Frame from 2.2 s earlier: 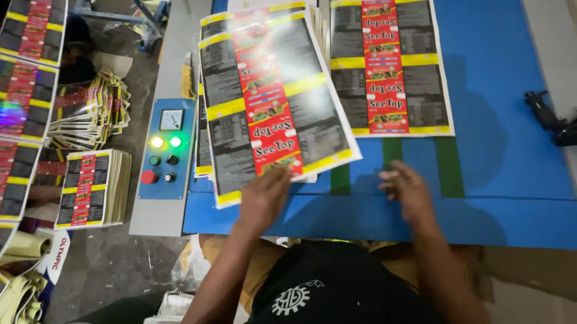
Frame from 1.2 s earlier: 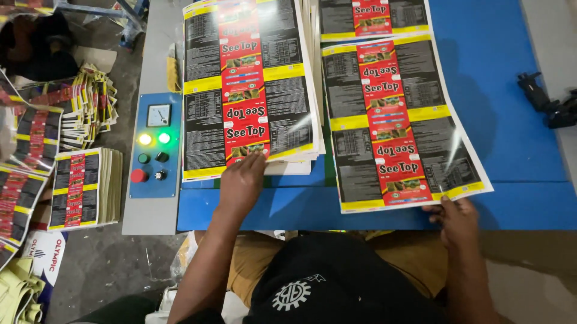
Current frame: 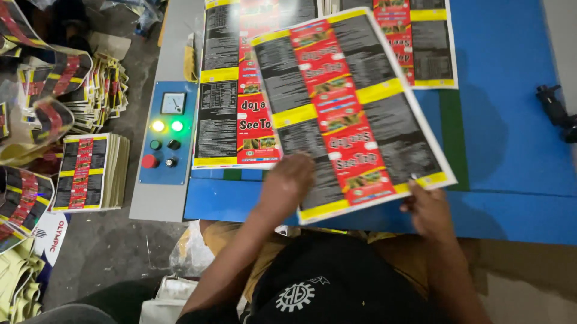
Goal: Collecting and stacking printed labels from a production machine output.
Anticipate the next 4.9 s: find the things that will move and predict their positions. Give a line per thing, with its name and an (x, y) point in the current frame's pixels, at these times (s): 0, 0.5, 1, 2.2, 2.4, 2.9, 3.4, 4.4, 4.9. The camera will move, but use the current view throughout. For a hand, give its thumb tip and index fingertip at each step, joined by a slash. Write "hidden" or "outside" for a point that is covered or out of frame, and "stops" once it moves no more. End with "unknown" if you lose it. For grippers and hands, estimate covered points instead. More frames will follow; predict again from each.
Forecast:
printed SeeTop label sheet: (343, 110) (402, 131) (395, 80) (394, 10) (394, 10) hidden hidden hidden hidden
printed SeeTop label sheet: (240, 76) (259, 74) (256, 74) (407, 133) (402, 130) (396, 72) (396, 18) (396, 18) hidden
printed SeeTop label sheet: hidden hidden hidden (258, 73) (259, 82) (256, 77) (309, 106) (398, 100) (396, 51)
printed SeeTop label sheet: hidden hidden hidden hidden hidden hidden (222, 89) (263, 80) (290, 96)
left hand: (311, 179)/(312, 167) (258, 162)/(261, 156) (258, 164)/(259, 158) (255, 165)/(257, 155) (254, 162)/(253, 158) (238, 156)/(244, 150) (337, 199)/(341, 183) (265, 162)/(263, 156) (309, 193)/(318, 179)
right hand: (411, 182)/(411, 178) (450, 213)/(449, 208) (437, 146)/(434, 142) (456, 217)/(453, 212) (443, 212)/(438, 208) (432, 147)/(427, 144) (366, 183)/(356, 183) (433, 175)/(430, 171) (381, 184)/(380, 171)

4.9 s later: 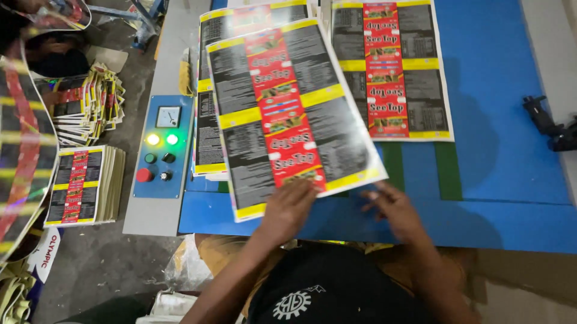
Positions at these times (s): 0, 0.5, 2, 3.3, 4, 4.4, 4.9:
printed SeeTop label sheet: (285, 110) (373, 128) (392, 51) hidden hidden hidden hidden
printed SeeTop label sheet: (209, 95) (209, 95) (324, 121) (351, 52) (351, 52) (351, 52) hidden
printed SeeTop label sheet: hidden hidden (227, 85) (270, 91) (355, 129) (389, 151) (373, 116)
left hand: (306, 204)/(314, 189) (288, 177)/(270, 147) (317, 190)/(317, 172) (272, 179)/(274, 166) (173, 168)/(163, 169) (169, 169)/(164, 172) (187, 182)/(181, 182)
right hand: (377, 192)/(375, 180) (437, 206)/(435, 204) (396, 188)/(393, 187) (417, 192)/(419, 179) (451, 209)/(450, 208) (466, 241)/(467, 235) (435, 194)/(433, 187)

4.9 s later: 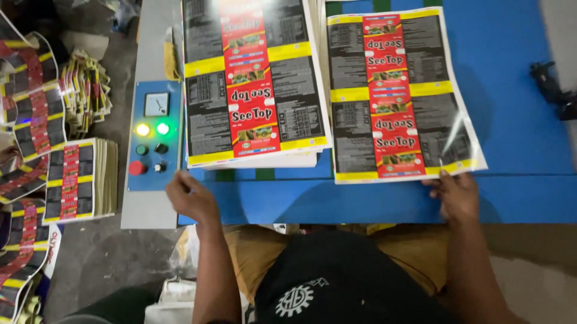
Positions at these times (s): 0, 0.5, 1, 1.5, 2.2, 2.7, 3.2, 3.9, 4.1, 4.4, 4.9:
printed SeeTop label sheet: (392, 93) outside outside outside hidden hidden hidden hidden hidden hidden hidden
printed SeeTop label sheet: (248, 65) (248, 65) (265, 55) (379, 86) (381, 32) outside outside hidden hidden hidden hidden
printed SeeTop label sheet: hidden hidden hidden (249, 63) (247, 72) (301, 63) (400, 89) (389, 26) outside stops
printed SeeTop label sheet: hidden hidden hidden hidden hidden (217, 90) (217, 90) (249, 76) (274, 88) (335, 83) (400, 102)
left hand: (186, 174)/(181, 174) (264, 151)/(261, 140) (277, 136)/(281, 125) (286, 158)/(271, 130) (258, 162)/(262, 157) (324, 166)/(329, 149) (259, 166)/(260, 147) (249, 163)/(250, 148) (279, 172)/(285, 155) (344, 189)/(340, 161) (263, 165)/(265, 149)
right hand: (442, 171)/(440, 164) (424, 119)/(435, 109) (365, 147)/(363, 132) (420, 162)/(417, 160) (414, 91)/(411, 90) (355, 151)/(346, 144) (445, 161)/(445, 159) (422, 86)/(423, 83) (384, 129)/(385, 116) (388, 163)/(384, 162) (440, 175)/(437, 173)

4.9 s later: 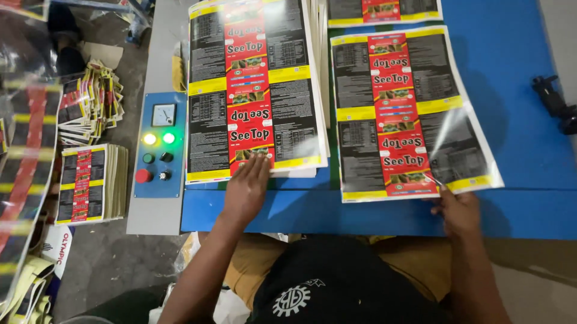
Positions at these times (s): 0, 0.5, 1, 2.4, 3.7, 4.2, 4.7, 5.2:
printed SeeTop label sheet: (400, 112) (384, 59) (378, 26) hidden hidden hidden hidden hidden
printed SeeTop label sheet: (250, 85) (247, 90) (302, 108) (386, 36) hidden hidden hidden hidden
printed SeeTop label sheet: hidden hidden (207, 109) (269, 94) (386, 69) (382, 17) (382, 17) hidden
printed SeeTop label sheet: hidden hidden hidden (199, 102) (247, 84) (288, 90) (395, 112) (390, 91)
printed SeeTop label sheet: hidden hidden hidden hidden hidden (206, 95) (206, 95) (248, 86)
left hand: (263, 174)/(265, 158) (253, 171)/(257, 162) (348, 198)/(347, 181) (296, 184)/(305, 166) (255, 172)/(258, 163) (319, 186)/(322, 171) (274, 179)/(268, 157) (262, 178)/(261, 170)
right hand: (443, 186)/(440, 184) (420, 123)/(418, 121) (380, 173)/(378, 166) (376, 171)/(375, 156) (426, 134)/(423, 133) (359, 185)/(354, 173) (445, 199)/(443, 198) (430, 163)/(428, 157)

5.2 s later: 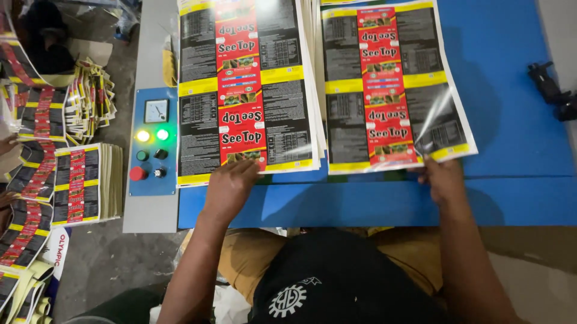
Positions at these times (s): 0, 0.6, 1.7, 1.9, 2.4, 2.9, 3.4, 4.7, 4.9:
printed SeeTop label sheet: (385, 85) (385, 33) hidden hidden hidden hidden hidden hidden hidden
printed SeeTop label sheet: (241, 83) (275, 99) (388, 87) (383, 59) (385, 15) (385, 15) hidden hidden hidden
printed SeeTop label sheet: hidden (196, 109) (240, 84) (240, 84) (278, 99) (387, 113) (387, 82) (382, 11) (382, 11)
printed SeeTop label sheet: hidden hidden hidden hidden (196, 109) (196, 109) (240, 84) (402, 118) (390, 99)
left hand: (258, 176)/(256, 167) (318, 190)/(323, 173) (254, 176)/(253, 166) (247, 173)/(251, 164) (318, 189)/(325, 174) (270, 179)/(262, 158) (255, 175)/(255, 169) (253, 173)/(257, 161) (252, 170)/(254, 165)
right hand: (426, 156)/(424, 150) (363, 185)/(357, 166) (433, 157)/(429, 154) (424, 121)/(421, 118) (357, 186)/(350, 172) (449, 195)/(446, 195) (434, 150)/(431, 149) (456, 198)/(452, 194) (438, 177)/(435, 171)

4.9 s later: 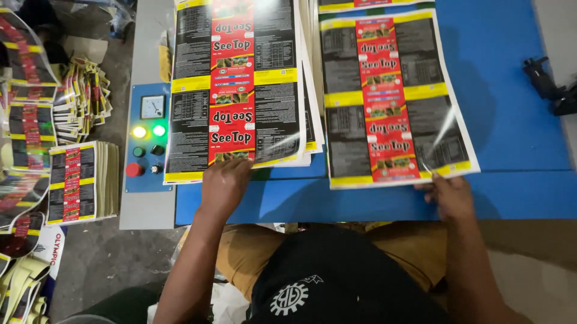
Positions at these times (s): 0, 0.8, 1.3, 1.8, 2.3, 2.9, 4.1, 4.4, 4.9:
printed SeeTop label sheet: (386, 97) (383, 23) (383, 23) hidden hidden hidden hidden hidden hidden
printed SeeTop label sheet: (234, 82) (290, 121) (401, 120) (385, 87) (382, 38) (382, 38) hidden hidden hidden
printed SeeTop label sheet: hidden (199, 94) (199, 94) (236, 91) (271, 112) (397, 126) (380, 29) stops
printed SeeTop label sheet: hidden hidden hidden hidden (192, 102) (192, 102) (249, 89) (294, 111) (401, 117)
printed SeeTop label sheet: hidden hidden hidden hidden hidden hidden (300, 153) (300, 153) (241, 84)
left hand: (247, 169)/(250, 163) (343, 201)/(343, 184) (260, 182)/(257, 165) (252, 176)/(254, 169) (316, 197)/(322, 182) (259, 174)/(252, 155) (256, 167)/(259, 160) (320, 203)/(325, 187) (252, 173)/(253, 159)
right hand: (434, 175)/(431, 169) (361, 187)/(354, 182) (458, 202)/(454, 199) (430, 153)/(425, 151) (358, 196)/(352, 182) (458, 204)/(454, 200) (376, 177)/(373, 163) (354, 182)/(344, 184) (448, 192)/(448, 191)

